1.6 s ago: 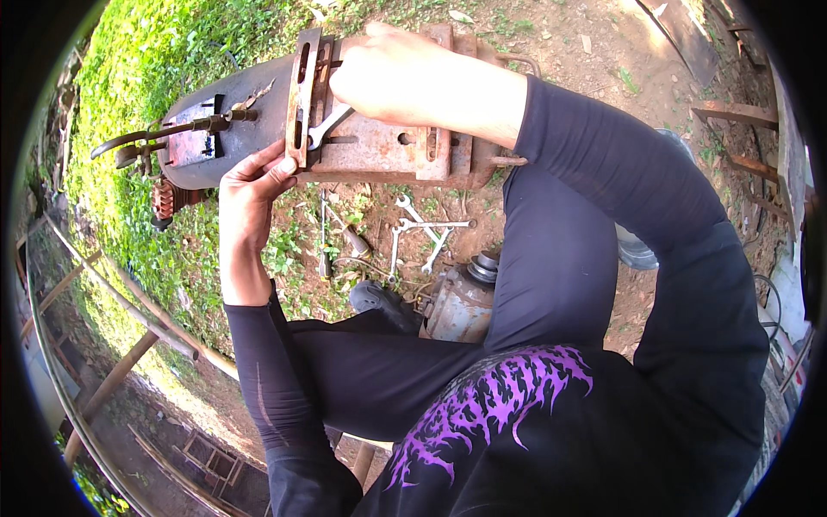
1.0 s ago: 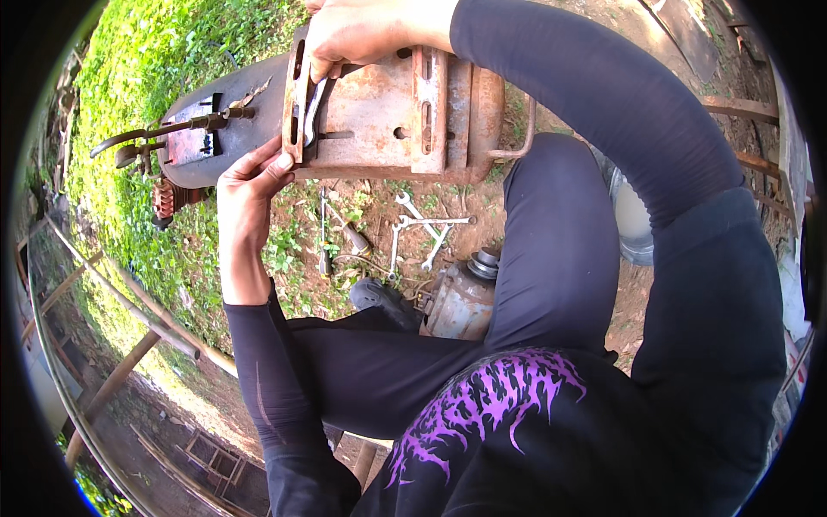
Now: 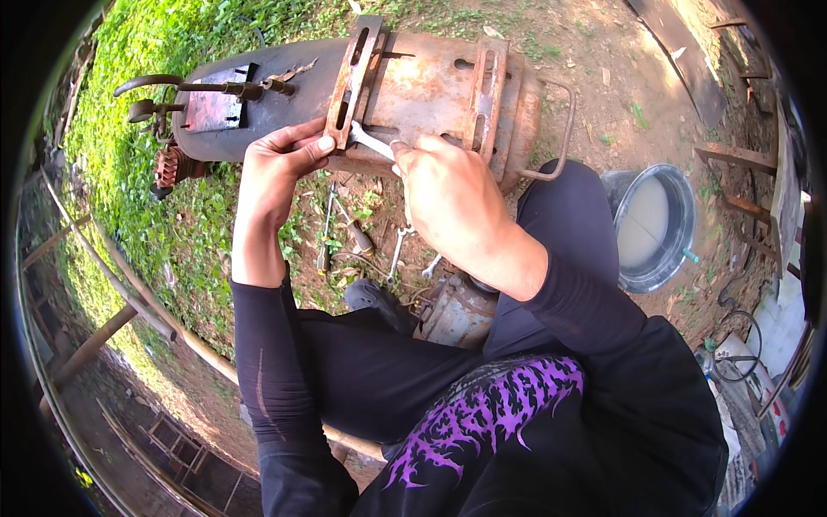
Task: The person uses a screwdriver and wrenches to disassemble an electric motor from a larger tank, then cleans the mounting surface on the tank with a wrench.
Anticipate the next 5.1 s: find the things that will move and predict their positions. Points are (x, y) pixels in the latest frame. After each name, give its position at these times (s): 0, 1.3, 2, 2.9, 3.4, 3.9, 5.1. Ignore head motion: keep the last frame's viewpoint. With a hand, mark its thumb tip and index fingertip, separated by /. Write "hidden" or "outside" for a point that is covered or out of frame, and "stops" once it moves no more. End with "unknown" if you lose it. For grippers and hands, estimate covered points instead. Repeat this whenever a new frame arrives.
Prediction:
silver combination wrench: (381, 147) (360, 124) (365, 93) (390, 134) (378, 129) (364, 90) (382, 154)
right hand: (407, 168)/(410, 168) (382, 141)/(386, 141) (383, 72)/(376, 68) (416, 153)/(418, 135) (405, 137)/(406, 129) (379, 67)/(368, 68) (406, 198)/(402, 180)

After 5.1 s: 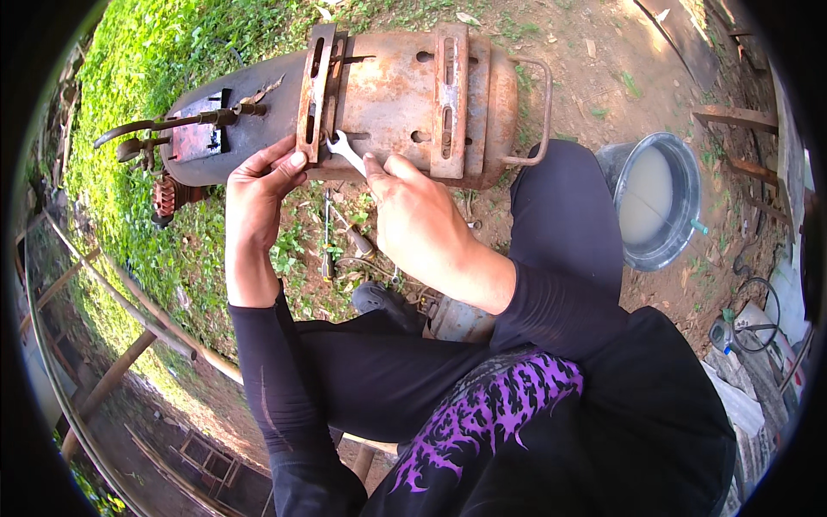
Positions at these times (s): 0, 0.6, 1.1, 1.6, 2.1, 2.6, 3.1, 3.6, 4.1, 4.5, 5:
silver combination wrench: (357, 160) (327, 181) (347, 167) (366, 160) (374, 139) (332, 117) (358, 82) (391, 173) (358, 177) (345, 177) (331, 178)
right hand: (386, 201)/(381, 183) (321, 197)/(312, 210) (354, 184)/(350, 196) (410, 165)/(395, 162) (414, 134)/(390, 126) (362, 51)/(340, 65) (351, 41)/(364, 54) (403, 178)/(392, 181) (381, 201)/(383, 202) (359, 194)/(362, 205) (334, 200)/(324, 208)

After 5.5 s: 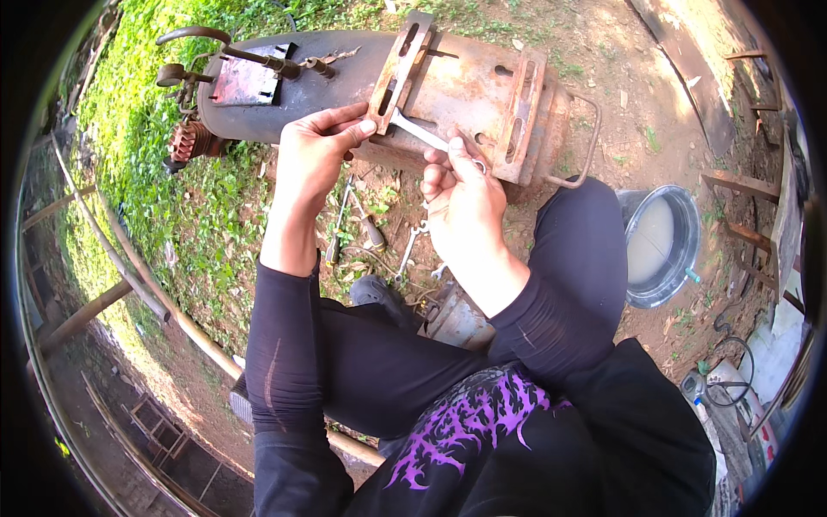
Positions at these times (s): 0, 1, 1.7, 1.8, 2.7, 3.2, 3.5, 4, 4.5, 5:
silver combination wrench: (432, 140) (460, 117) (381, 172) (383, 167) (374, 165) (408, 154) (433, 144) (405, 77) (460, 140) (431, 201)
right hand: (457, 144)/(446, 135) (483, 121)/(472, 109) (378, 205)/(375, 207) (375, 199)/(372, 201) (367, 184)/(362, 194) (417, 165)/(418, 165) (456, 153)/(442, 140) (404, 65)/(410, 72) (447, 147)/(453, 159) (437, 221)/(423, 216)

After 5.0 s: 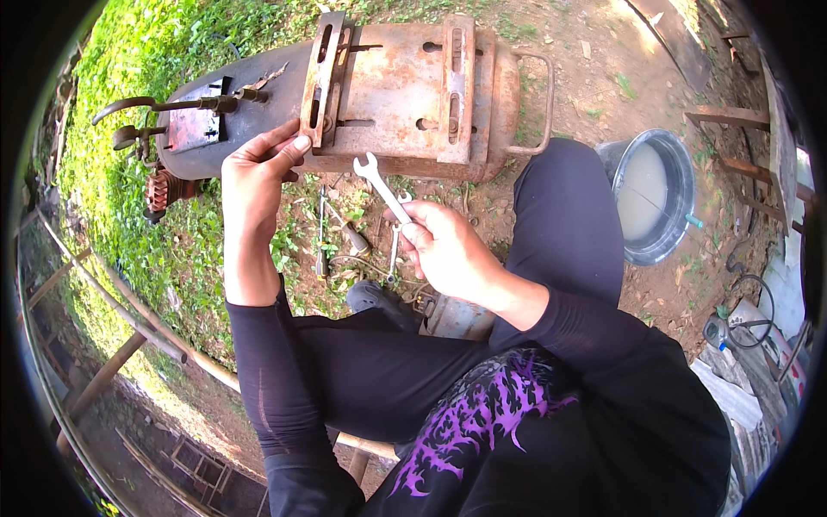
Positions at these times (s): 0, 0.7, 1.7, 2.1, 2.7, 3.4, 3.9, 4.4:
silver combination wrench: (390, 200) (315, 176) (346, 180) (342, 170) (326, 170) (354, 145) (351, 80) (360, 155)
right hand: (400, 220)/(386, 217) (312, 199)/(310, 202) (359, 198)/(359, 194) (345, 197)/(343, 191) (325, 192)/(318, 195) (372, 159)/(373, 143) (359, 52)/(352, 46) (379, 188)/(374, 167)

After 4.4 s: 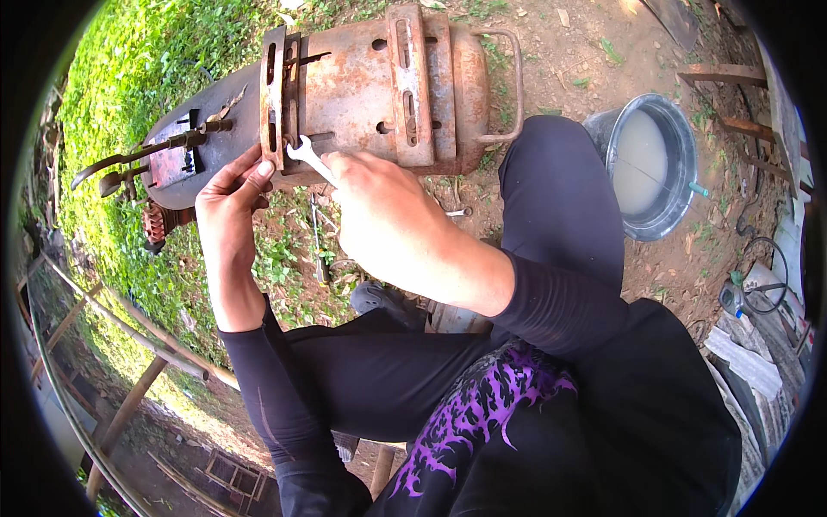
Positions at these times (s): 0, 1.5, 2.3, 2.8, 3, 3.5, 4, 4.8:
silver combination wrench: (323, 169) (296, 135) (349, 192) (298, 182) (299, 187) (315, 169) (309, 137) (339, 180)
right hand: (346, 200)/(340, 179) (323, 124)/(320, 120) (377, 234)/(382, 223) (304, 206)/(313, 208) (304, 210)/(312, 210) (329, 190)/(332, 188) (344, 137)/(348, 130) (371, 152)/(363, 139)

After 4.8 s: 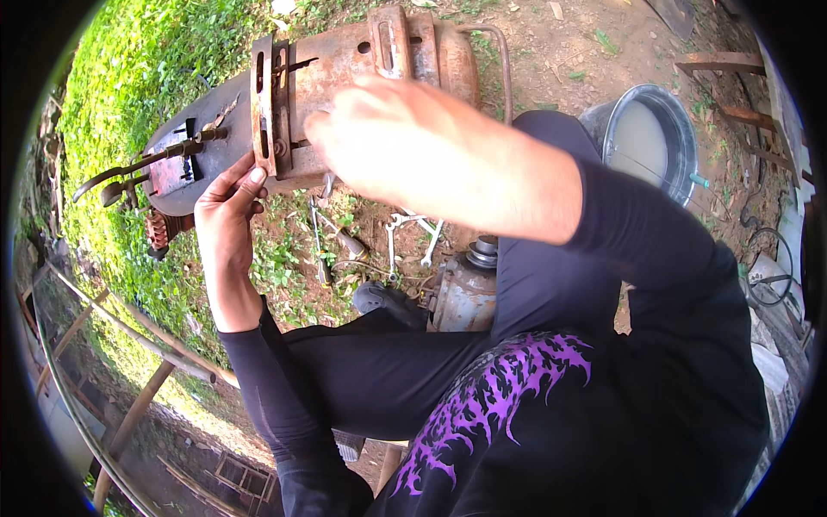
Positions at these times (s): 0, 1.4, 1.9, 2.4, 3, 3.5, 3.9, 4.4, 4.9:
silver combination wrench: (329, 184) (334, 159) (320, 116) (288, 91) (332, 196) (306, 196) (304, 195) (308, 160) (285, 105)
left hand: (261, 170)/(256, 153) (311, 157)/(324, 163) (302, 132)/(316, 128) (261, 200)/(252, 181) (262, 177)/(257, 152) stops
right hand: (359, 155)/(352, 142) (384, 197)/(400, 169) (358, 89)/(348, 77) (311, 26)/(306, 19) (366, 236)/(371, 227) (325, 235)/(332, 228) (312, 225)/(316, 222) (339, 173)/(340, 149) (288, 71)/(286, 67)

